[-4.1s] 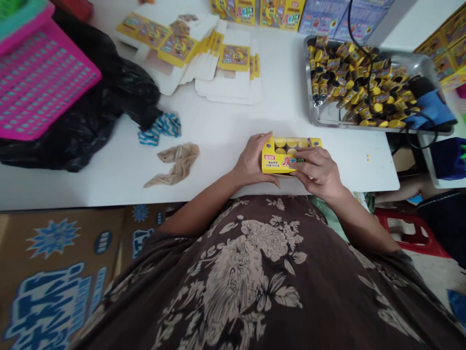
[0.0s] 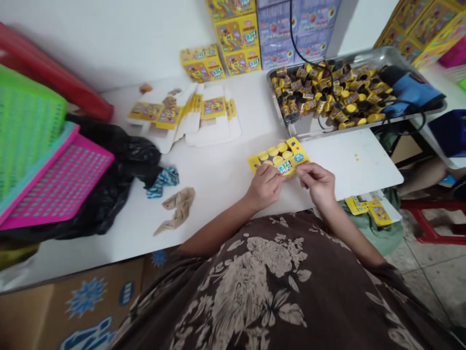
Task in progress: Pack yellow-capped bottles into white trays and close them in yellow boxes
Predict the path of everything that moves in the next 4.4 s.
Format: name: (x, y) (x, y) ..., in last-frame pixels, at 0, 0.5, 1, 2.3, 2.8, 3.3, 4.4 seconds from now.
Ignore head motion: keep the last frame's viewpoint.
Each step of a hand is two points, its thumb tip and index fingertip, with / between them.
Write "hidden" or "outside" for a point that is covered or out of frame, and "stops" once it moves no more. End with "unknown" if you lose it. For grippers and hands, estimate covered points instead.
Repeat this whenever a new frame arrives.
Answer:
filled yellow box with window: (279, 160) (279, 160) (282, 161) (179, 21) (186, 31) stops
left hand: (283, 176)/(283, 183) (282, 179)/(285, 182) (292, 176)/(286, 177) (212, 40)/(181, 22) (191, 33)/(175, 40) unknown
right hand: (295, 172)/(296, 173) (283, 171)/(288, 161) (288, 176)/(296, 164) (303, 193)/(304, 192) (303, 192)/(302, 191) (305, 184)/(301, 185) (252, 154)/(255, 155)

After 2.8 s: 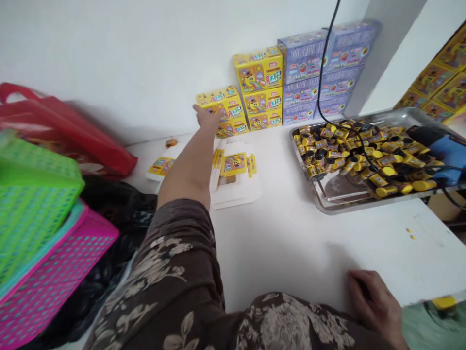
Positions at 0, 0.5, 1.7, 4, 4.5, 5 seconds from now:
yellow folding carton with white inside: (234, 173) (234, 173) (235, 172) (303, 198) (343, 308) outside
right hand: (350, 278)/(347, 274) (354, 271)/(349, 274) (280, 220)/(282, 220) (347, 207)/(357, 200) (363, 285)/(338, 214) (363, 221)/(372, 222)

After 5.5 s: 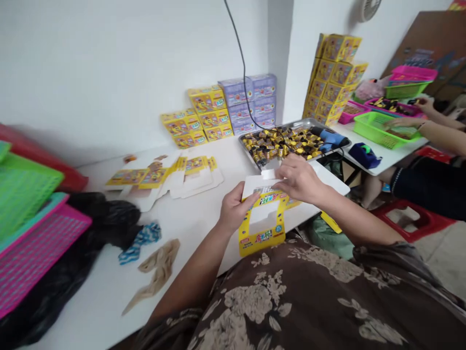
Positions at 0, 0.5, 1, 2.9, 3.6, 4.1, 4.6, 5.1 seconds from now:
yellow folding carton with white inside: (268, 209) (309, 177) (335, 206) (310, 198) (313, 198) (311, 196) (316, 199) (244, 198)
left hand: (261, 193)/(258, 187) (285, 223)/(276, 200) (301, 224)/(302, 223) (296, 222)/(294, 210) (297, 221)/(304, 206) (298, 213)/(297, 200) (299, 232)/(296, 203) (222, 206)/(201, 183)
right hand: (271, 184)/(279, 183) (311, 191)/(326, 200) unknown

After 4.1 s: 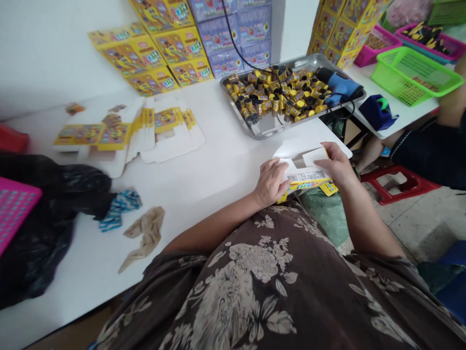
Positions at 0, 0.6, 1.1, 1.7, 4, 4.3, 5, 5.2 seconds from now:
yellow folding carton with white inside: (306, 163) (313, 171) (222, 167) (221, 162) (229, 162) (226, 158) (216, 158) (214, 163)
left hand: (290, 182)/(290, 167) (288, 208)/(288, 173) (195, 176)/(156, 145) (199, 162)/(196, 148) (213, 171)/(194, 157) (199, 170)/(195, 154) (197, 161)/(198, 167) (194, 166)/(199, 168)
right hand: (314, 162)/(319, 148) (336, 162)/(351, 132) (237, 151)/(241, 132) (224, 156)/(224, 146) (247, 151)/(249, 144) (247, 148)/(243, 145) (243, 163)/(245, 162) (248, 135)/(251, 134)

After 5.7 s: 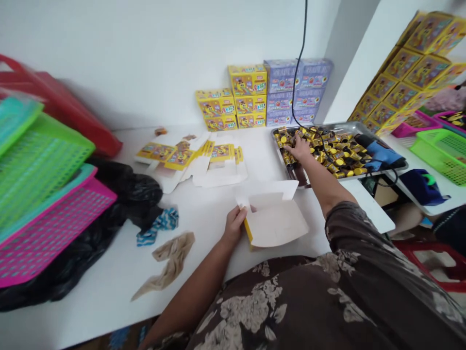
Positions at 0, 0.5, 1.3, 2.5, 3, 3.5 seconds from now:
yellow folding carton with white inside: (272, 216) (273, 217) (275, 224) (261, 199) (275, 200) (271, 205)
handful of yellow-capped bottles: hidden hidden (308, 145) (288, 191) (270, 201) (265, 215)
left hand: (248, 208)/(252, 214) (248, 207)/(253, 214) (250, 211)/(254, 214) (239, 198)/(245, 195) (261, 205)/(255, 195) (247, 212)/(248, 195)
right hand: (282, 146)/(296, 137) (308, 145)/(311, 142) (296, 146)/(308, 145) (281, 204)/(276, 189) (260, 203)/(260, 197) (265, 204)/(262, 197)

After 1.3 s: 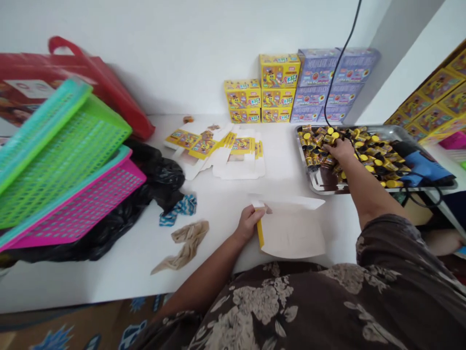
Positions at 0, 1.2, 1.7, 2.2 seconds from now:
yellow folding carton with white inside: (290, 227) (279, 200) (292, 201) (289, 207)
handful of yellow-capped bottles: (333, 146) (309, 195) (286, 201) (279, 215)
left hand: (266, 210)/(269, 213) (258, 195)/(262, 192) (277, 205)/(272, 193) (264, 212)/(266, 192)
right hand: (320, 146)/(333, 145) (299, 207)/(296, 191) (276, 202)/(276, 195) (281, 203)/(278, 195)

